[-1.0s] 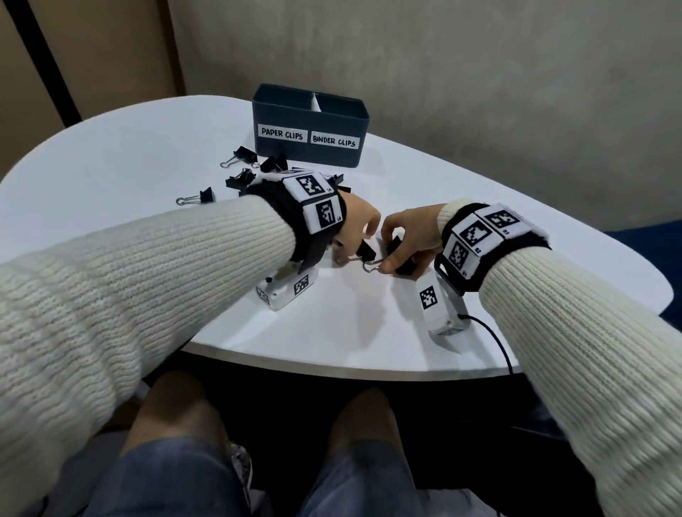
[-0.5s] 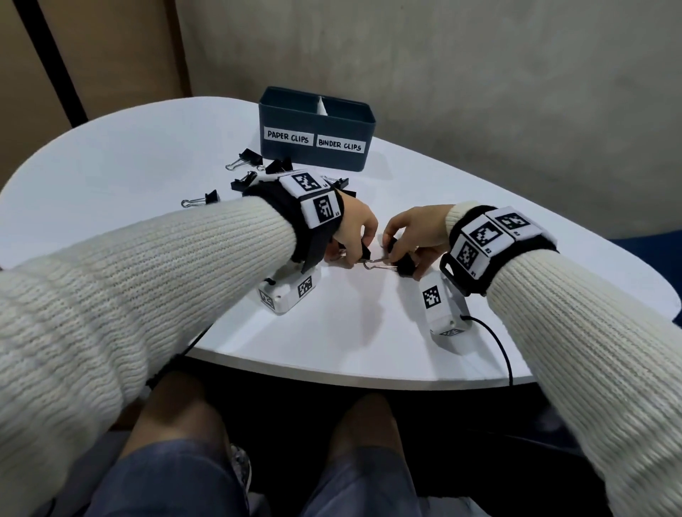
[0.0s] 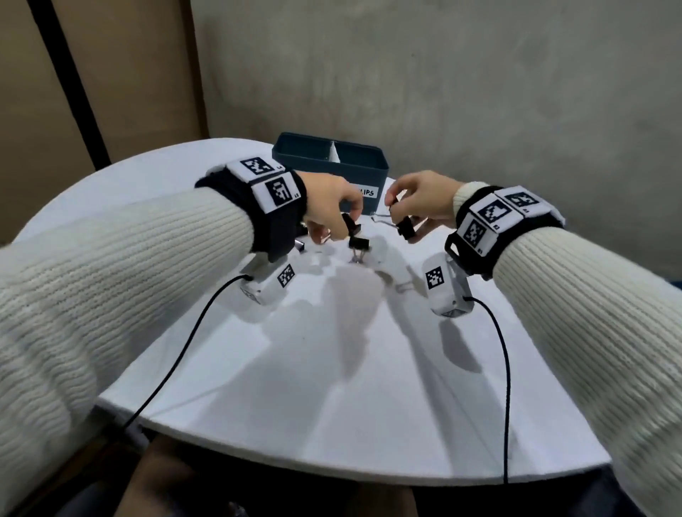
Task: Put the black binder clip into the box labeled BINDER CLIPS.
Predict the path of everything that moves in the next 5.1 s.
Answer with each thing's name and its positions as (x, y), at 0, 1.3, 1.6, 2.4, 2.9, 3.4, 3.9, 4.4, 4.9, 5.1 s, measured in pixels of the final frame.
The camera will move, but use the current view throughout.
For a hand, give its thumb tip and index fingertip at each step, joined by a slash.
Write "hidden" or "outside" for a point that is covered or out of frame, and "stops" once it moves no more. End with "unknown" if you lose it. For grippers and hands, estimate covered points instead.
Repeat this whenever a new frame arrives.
large black binder clip: (405, 227) (348, 238) (348, 245) hidden hidden hidden hidden hidden hidden hidden
black binder clip: (350, 224) (298, 224) (298, 232) hidden hidden hidden hidden hidden hidden hidden
bunch of black binder clips: (292, 228) (292, 228) (302, 225) (284, 240) (275, 251) (277, 234) (294, 231) (326, 139) (374, 146) (368, 153)
left hand: (338, 237)/(352, 225) (288, 252)/(308, 221) (281, 246)/(297, 225) (285, 244)/(287, 240) (263, 286)/(287, 237) (258, 260)/(281, 225) (270, 251)/(282, 234) (298, 166)/(307, 147) (367, 152)/(377, 143) (360, 138)/(372, 131)
right hand: (396, 223)/(390, 212) (341, 259)/(343, 237) (333, 249)/(337, 237) (295, 268)/(309, 248) (283, 271)/(294, 239) (294, 253)/(297, 241) (298, 256)/(304, 246) (338, 159)/(343, 159) (375, 160)/(372, 164) (384, 144)/(379, 144)

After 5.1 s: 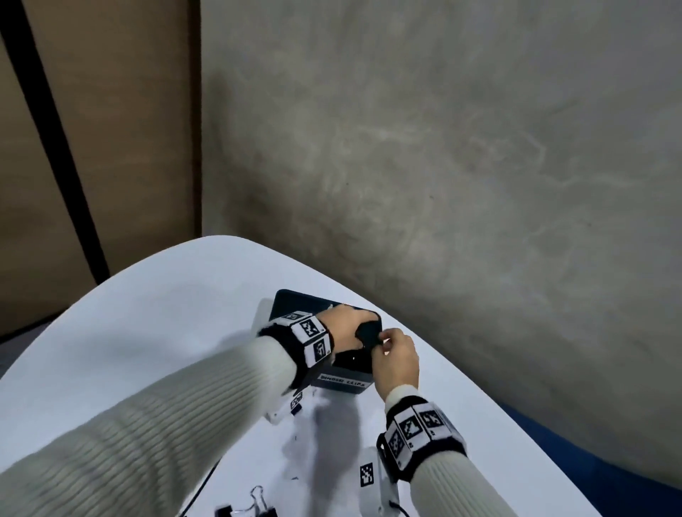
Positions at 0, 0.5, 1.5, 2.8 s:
bunch of black binder clips: (366, 342) (348, 352) stops
black binder clip: hidden (244, 404) (210, 507) (281, 405)
black binder clip: (296, 406) (281, 423) hidden hidden
black binder clip: outside outside hidden (258, 431)
black binder clip: (224, 512) (224, 512) outside hidden
black binder clip: (265, 512) (265, 512) (247, 515) (333, 410)
left hand: (360, 340)/(374, 320) (224, 421)/(248, 385) outside/(209, 485) (278, 428)/(285, 406)
right hand: (384, 345)/(379, 334) (287, 434)/(283, 412) outside/(269, 472) (323, 400)/(314, 396)

